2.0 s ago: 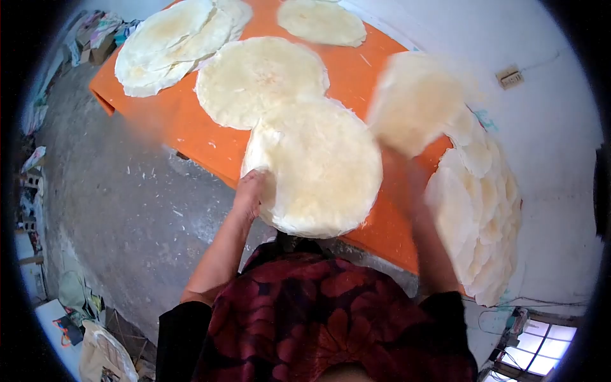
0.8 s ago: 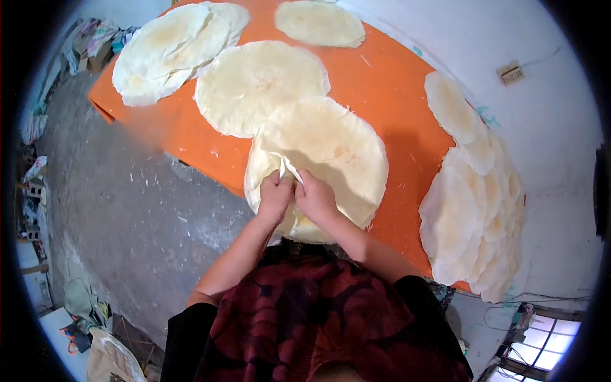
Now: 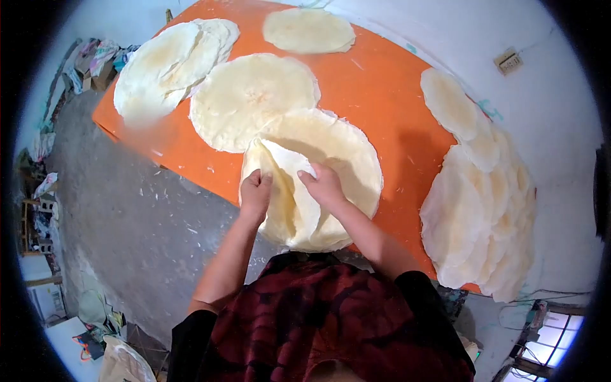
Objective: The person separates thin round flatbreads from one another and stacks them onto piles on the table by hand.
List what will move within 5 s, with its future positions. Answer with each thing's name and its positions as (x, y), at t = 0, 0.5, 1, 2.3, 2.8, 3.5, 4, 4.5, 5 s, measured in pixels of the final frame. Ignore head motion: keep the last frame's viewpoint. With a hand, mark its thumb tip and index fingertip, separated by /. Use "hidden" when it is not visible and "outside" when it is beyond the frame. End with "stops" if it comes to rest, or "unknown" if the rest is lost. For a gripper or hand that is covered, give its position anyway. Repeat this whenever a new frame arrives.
thin round flatbread: (320, 178) (372, 165) (439, 141) (461, 155) (461, 155) (461, 155) hidden hidden hidden
thin round flatbread: hidden hidden hidden (312, 164) (357, 156) (420, 83) stops
left hand: (269, 175)/(273, 175) (251, 175)/(255, 178) (247, 174)/(251, 176) (308, 191)/(315, 166) (267, 190)/(263, 179) (245, 207)/(242, 206) (258, 191)/(263, 181) (278, 196)/(282, 191) (270, 189)/(255, 178)
right hand: (302, 173)/(306, 168) (417, 153)/(413, 155) (479, 119)/(479, 122) (334, 164)/(341, 149) (378, 101)/(372, 98) (434, 125)/(434, 124) (291, 197)/(291, 166) (283, 202)/(283, 181) (293, 193)/(287, 192)

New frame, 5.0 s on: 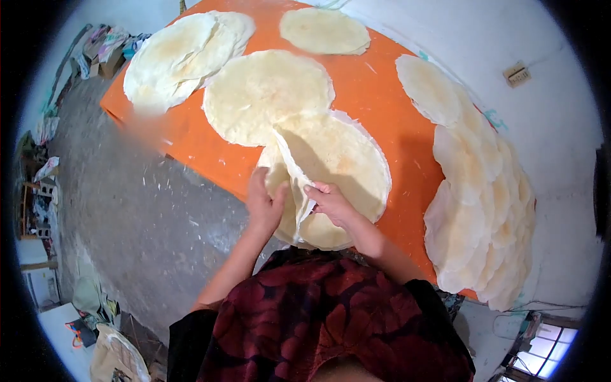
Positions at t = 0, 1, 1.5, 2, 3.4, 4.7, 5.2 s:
stack of thin round flatbreads: (327, 180) (316, 184) (321, 176) (311, 180) (313, 175) (328, 176) (330, 180)
thin round flatbread: (325, 176) (323, 170) (435, 168) (373, 124) (344, 175) (444, 146) (444, 148)
left hand: (284, 184)/(269, 173) (268, 179)/(272, 179) (263, 180)/(266, 183) (259, 180)/(269, 180) (306, 198)/(297, 170) (258, 204)/(258, 202) (276, 194)/(284, 188)
right hand: (306, 189)/(299, 189) (339, 174)/(333, 169) (488, 158)/(479, 154) (363, 178)/(350, 168) (367, 160)/(358, 160) (456, 185)/(459, 186) (286, 205)/(292, 177)

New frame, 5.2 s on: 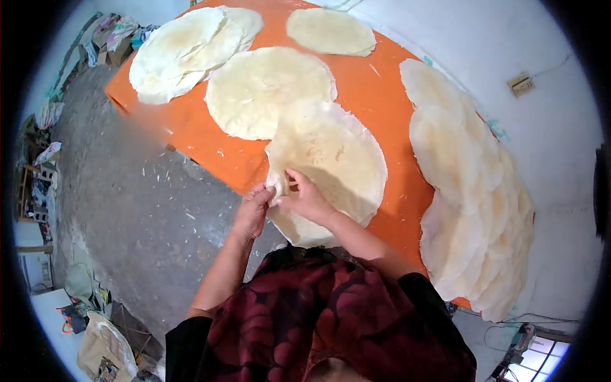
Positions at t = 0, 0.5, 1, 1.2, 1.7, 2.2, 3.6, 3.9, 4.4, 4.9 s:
stack of thin round flatbreads: (327, 175) (308, 187) (305, 185) (289, 196) (310, 192) (336, 202) (438, 233) (437, 222) stops
thin round flatbread: (327, 172) (334, 158) (445, 86) (338, 144) (312, 186) (335, 198) (438, 231) (437, 221) stops
left hand: (272, 186)/(279, 181) (263, 182)/(269, 176) (254, 187)/(260, 183) (250, 183)/(262, 181) (266, 194)/(271, 185) (310, 243)/(325, 220) (297, 184)/(295, 175) (210, 117)/(208, 118) (217, 91)/(229, 97) (221, 81)/(241, 85)
right hand: (280, 199)/(288, 171) (341, 172)/(338, 170) (430, 110)/(422, 94) (336, 199)/(326, 187) (301, 242)/(306, 215) (335, 192)/(337, 179) (414, 267)/(405, 262) (350, 195)/(342, 197) (294, 126)/(293, 130) (247, 119)/(263, 107)

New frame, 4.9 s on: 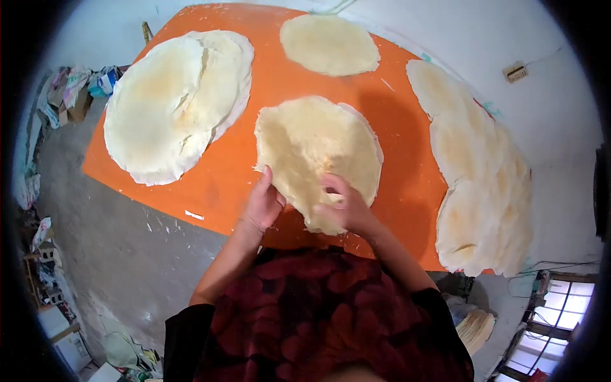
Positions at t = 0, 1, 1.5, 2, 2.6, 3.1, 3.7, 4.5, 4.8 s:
stack of thin round flatbreads: (319, 162) (321, 166) (287, 174) (294, 181) (290, 180) (292, 181) (278, 190) (282, 175) (288, 174)
thin round flatbread: hidden (321, 164) (343, 153) (438, 125) (287, 179) (290, 180) (304, 153) (427, 158) (429, 161)
left hand: (270, 168)/(286, 159) (299, 199)/(294, 183) (242, 190)/(244, 186) (235, 191)/(243, 188) (251, 230)/(254, 209) (269, 221)/(266, 209) (243, 211)/(242, 206) (229, 205)/(229, 200) (227, 203)/(243, 189)
right hand: (321, 209)/(326, 185) (304, 197)/(301, 191) (387, 135)/(381, 133) (474, 75)/(470, 75) (281, 219)/(280, 215) (282, 231)/(279, 215) (333, 128)/(331, 128) (470, 197)/(468, 198) (348, 178)/(351, 159)

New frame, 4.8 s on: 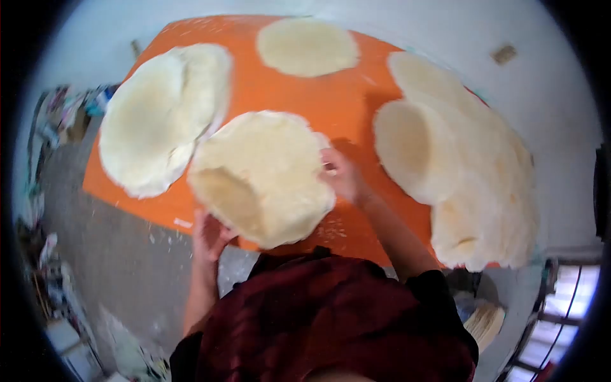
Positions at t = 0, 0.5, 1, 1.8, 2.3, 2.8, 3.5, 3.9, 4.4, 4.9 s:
stack of thin round flatbreads: (263, 179) (261, 178) (264, 179) (271, 179) (269, 189) (268, 179) (392, 55) (400, 87) stops
stack of thin round flatbreads: (307, 47) (307, 47) (307, 47) (307, 47) (307, 47) (307, 47) (307, 47) (307, 47) (303, 38) (255, 156)
thin round flatbread: hidden (261, 175) (263, 177) (422, 106) (266, 160) (267, 176) (392, 54) (400, 87) stops
left hand: (204, 210)/(221, 196) (235, 213)/(236, 200) (235, 212)/(239, 205) (216, 197)/(220, 195) (203, 198)/(224, 192) (209, 197)/(232, 191) (232, 186)/(216, 175) (241, 182)/(220, 170) (239, 179)/(218, 169) (216, 185)/(235, 178)
right hand: (323, 178)/(326, 158) (242, 223)/(237, 206) (249, 212)/(250, 199) (460, 69)/(459, 68) (309, 203)/(302, 194) (296, 240)/(294, 219) (444, 83)/(439, 83) (358, 79)/(355, 80) (321, 51)/(322, 53) (227, 188)/(222, 186)

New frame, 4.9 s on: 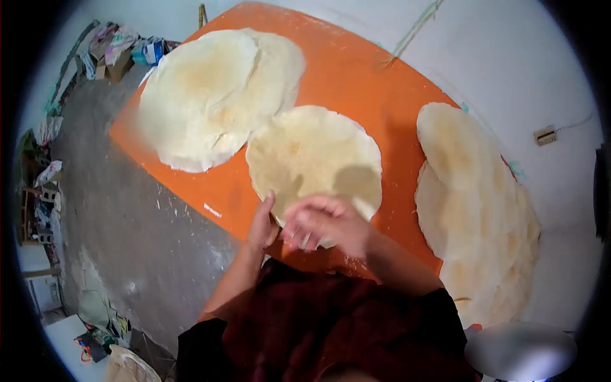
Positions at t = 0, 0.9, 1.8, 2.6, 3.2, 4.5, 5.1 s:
stack of thin round flatbreads: (314, 172) (312, 177) (307, 183) (309, 192) (302, 195) (292, 169) (300, 171)
thin round flatbread: hidden (307, 183) (295, 185) (431, 148) (286, 202) (452, 98) (445, 116)
left hand: (272, 189)/(288, 187) (287, 199)/(290, 189) (277, 206)/(288, 206) (259, 207)/(263, 201) (256, 222)/(264, 205) (247, 200)/(247, 195) (248, 197)/(255, 192)
right hand: (305, 206)/(294, 200) (303, 211)/(310, 191) (292, 201)/(296, 191) (483, 122)/(482, 122) (295, 222)/(297, 222) (505, 106)/(503, 104) (384, 147)/(385, 145)

